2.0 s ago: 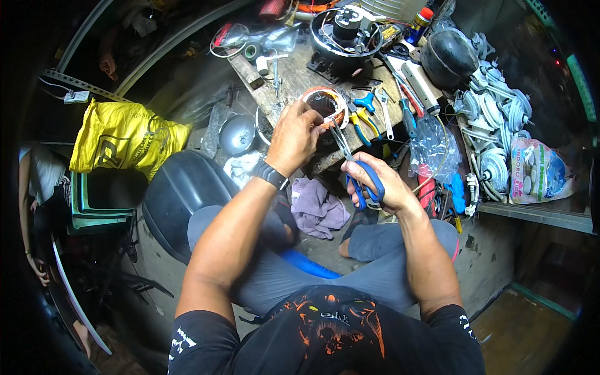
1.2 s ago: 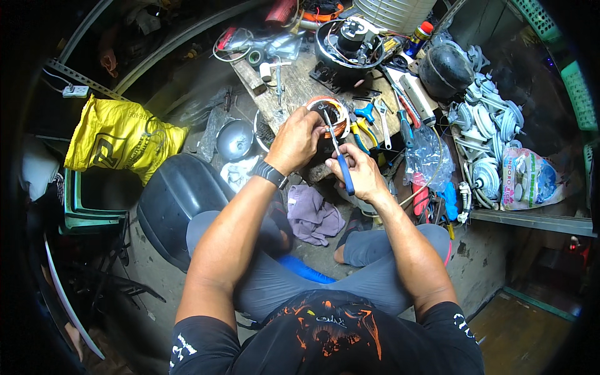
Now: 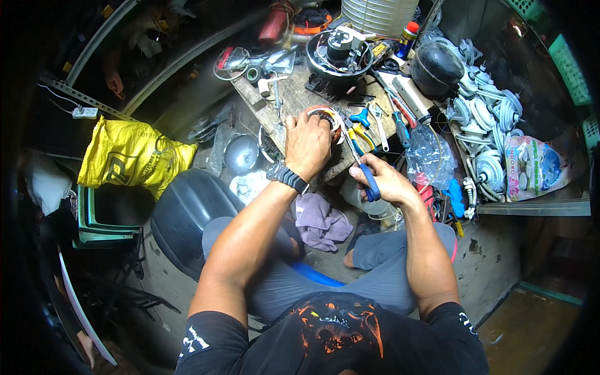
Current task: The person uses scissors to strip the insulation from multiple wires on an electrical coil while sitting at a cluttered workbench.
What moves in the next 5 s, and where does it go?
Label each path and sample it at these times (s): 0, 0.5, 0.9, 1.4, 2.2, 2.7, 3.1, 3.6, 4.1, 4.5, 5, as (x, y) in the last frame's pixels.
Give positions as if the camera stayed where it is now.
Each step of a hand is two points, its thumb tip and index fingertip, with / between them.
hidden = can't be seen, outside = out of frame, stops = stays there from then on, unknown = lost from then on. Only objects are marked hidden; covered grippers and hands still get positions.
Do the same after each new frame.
blue-handled scissors: (360, 164) (348, 167) (356, 170) (349, 173) (346, 171) (335, 160) (349, 169) (357, 163) (368, 165) (363, 167) (335, 169)
left hand: (332, 134)/(324, 130) (332, 120)/(324, 118) (318, 104)/(313, 103) (318, 139)/(316, 135) (322, 143)/(318, 136) (317, 136)/(315, 135) (303, 133)/(301, 128) (294, 122)/(287, 112) (329, 132)/(324, 129) (333, 109)/(328, 108) (313, 138)/(312, 136)
right hand: (349, 170)/(355, 169) (338, 176)/(347, 171) (347, 175)/(351, 180) (342, 175)/(346, 181) (335, 174)/(340, 177) (323, 167)/(333, 162) (339, 174)/(343, 174) (348, 168)/(349, 171) (360, 176)/(373, 169) (353, 177)/(369, 169) (326, 178)/(335, 171)

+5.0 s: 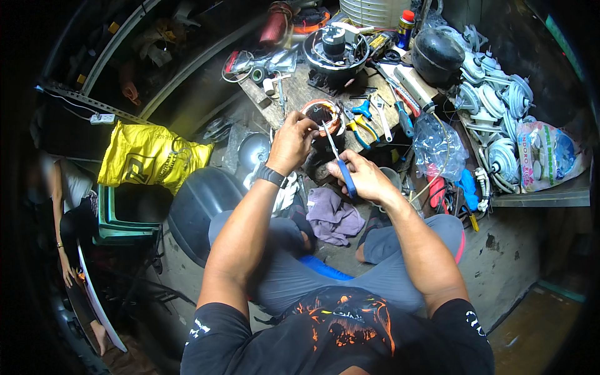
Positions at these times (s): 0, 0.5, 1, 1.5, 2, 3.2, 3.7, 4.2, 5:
blue-handled scissors: (338, 160) (339, 147) (352, 167) (349, 166) (341, 151) (338, 113) (346, 100) (352, 177) (345, 172)
left hand: (315, 131)/(315, 129) (303, 124)/(302, 122) (320, 135)/(319, 130) (319, 135)/(317, 129) (320, 132)/(316, 127) (313, 129)/(299, 124) (310, 127)/(304, 131) (323, 133)/(323, 126) (320, 129)/(317, 125)
right hand: (329, 169)/(339, 163) (328, 156)/(338, 153) (345, 167)/(350, 176) (341, 163)/(345, 174) (331, 160)/(338, 156) (322, 125)/(345, 100) (348, 108)/(349, 88) (343, 180)/(343, 180) (342, 165)/(337, 173)

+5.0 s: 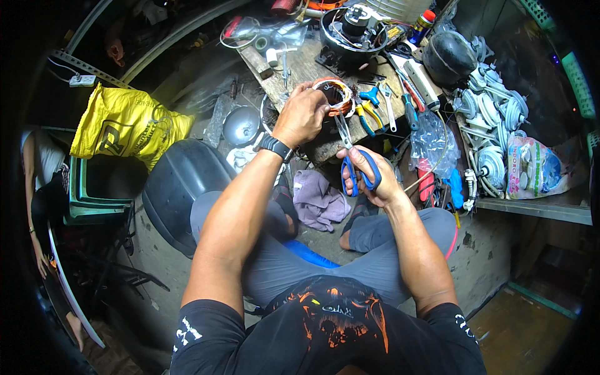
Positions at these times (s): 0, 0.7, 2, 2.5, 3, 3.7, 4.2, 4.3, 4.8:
blue-handled scissors: (352, 157) (339, 130) (355, 89) (351, 84) (349, 86) (350, 160) (352, 155) (351, 153) (345, 146)
left hand: (326, 108)/(323, 104) (325, 117)/(320, 106) (307, 112)/(305, 96) (304, 101)/(292, 88) (292, 98)/(291, 106) (319, 115)/(318, 107) (321, 107)/(317, 105) (323, 113)/(320, 109) (320, 103)/(317, 104)
right hand: (352, 149)/(341, 157) (326, 136)/(337, 135) (346, 101)/(359, 80) (347, 96)/(357, 77) (345, 97)/(354, 81) (343, 162)/(341, 165) (348, 145)/(341, 155) (347, 146)/(341, 155) (333, 150)/(336, 148)

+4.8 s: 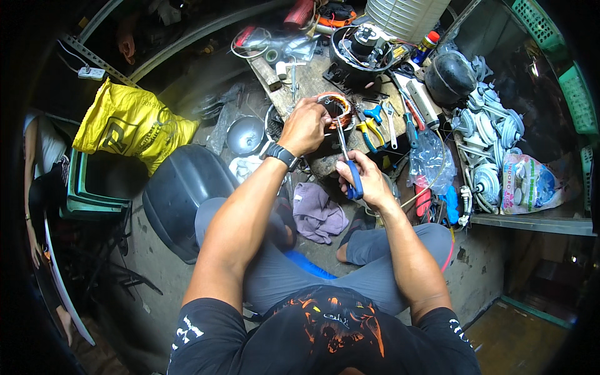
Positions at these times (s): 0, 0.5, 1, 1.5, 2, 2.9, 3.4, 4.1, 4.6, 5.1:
blue-handled scissors: (348, 160) (350, 147) (352, 149) (352, 162) (345, 144) (354, 110) (366, 102) (368, 101) (377, 101) (363, 105)
left hand: (326, 118)/(323, 119) (332, 130)/(330, 121) (329, 115)/(327, 116) (331, 116)/(326, 117) (329, 116)/(326, 116) (324, 128)/(321, 122) (322, 127)/(314, 117) (323, 122)/(323, 111) (357, 121)/(353, 114) (342, 101)/(339, 100)
right hand: (336, 165)/(339, 163) (342, 154)/(342, 148) (345, 158)/(344, 154) (355, 156)/(345, 162) (337, 145)/(338, 148) (334, 126)/(364, 99) (362, 109)/(370, 93) (359, 114)/(371, 97) (362, 110)/(370, 100) (347, 122)/(358, 102)

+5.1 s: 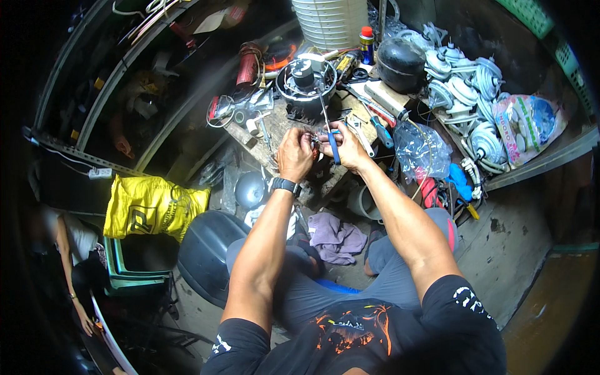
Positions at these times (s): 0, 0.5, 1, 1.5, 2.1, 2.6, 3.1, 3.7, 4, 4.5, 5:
blue-handled scissors: (329, 129) (330, 129) (342, 123) (333, 137) (328, 139) (323, 140) (325, 138) (352, 176) (334, 193) (339, 188) (336, 184)
copper-wound motor stator coil: (314, 144) (316, 145) (308, 149) (306, 148) (301, 150) (296, 150) (298, 149) (306, 150) stops
left hand: (307, 135)/(305, 135) (319, 137)/(314, 131) (307, 155)/(303, 143) (297, 154)/(291, 155) (292, 157)/(276, 158) (265, 156)/(264, 159) (279, 154)/(277, 155) (300, 161)/(294, 148) (305, 164)/(301, 160) stops
right hand: (320, 151)/(325, 128) (322, 146)/(328, 125) (327, 136)/(341, 121) (312, 149)/(340, 132) (307, 152)/(335, 135) (305, 153)/(332, 135) (305, 153)/(332, 135) (337, 176)/(343, 173) (331, 191)/(329, 197) (338, 180)/(331, 191) (331, 180)/(330, 189)

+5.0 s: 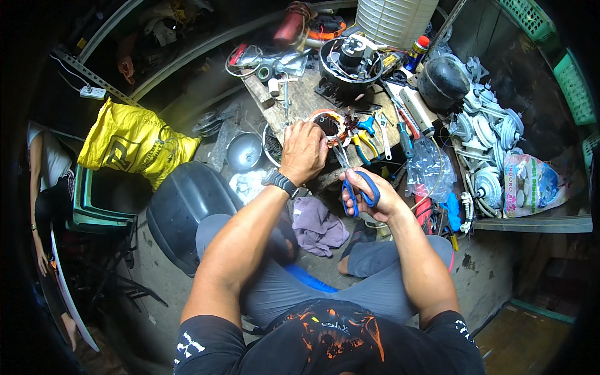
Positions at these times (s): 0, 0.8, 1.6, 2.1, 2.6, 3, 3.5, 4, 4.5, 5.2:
blue-handled scissors: (351, 176) (342, 164) (356, 121) (368, 117) (368, 120) (363, 174) (351, 186) (355, 182) (354, 174) (339, 163)
left hand: (325, 141)/(322, 137) (325, 144)/(320, 137) (307, 139)/(304, 131) (326, 145)/(327, 142) (329, 139)/(326, 137) (331, 141)/(328, 138) (321, 149)/(321, 139) (322, 140)/(320, 136) stops
right hand: (348, 170)/(341, 178) (330, 174)/(337, 167) (341, 132)/(361, 114) (356, 123)/(370, 109) (351, 127)/(369, 117) (356, 172)/(356, 173) (353, 178)/(343, 187) (359, 168)/(344, 181) (351, 161)/(347, 179) (328, 168)/(335, 165)

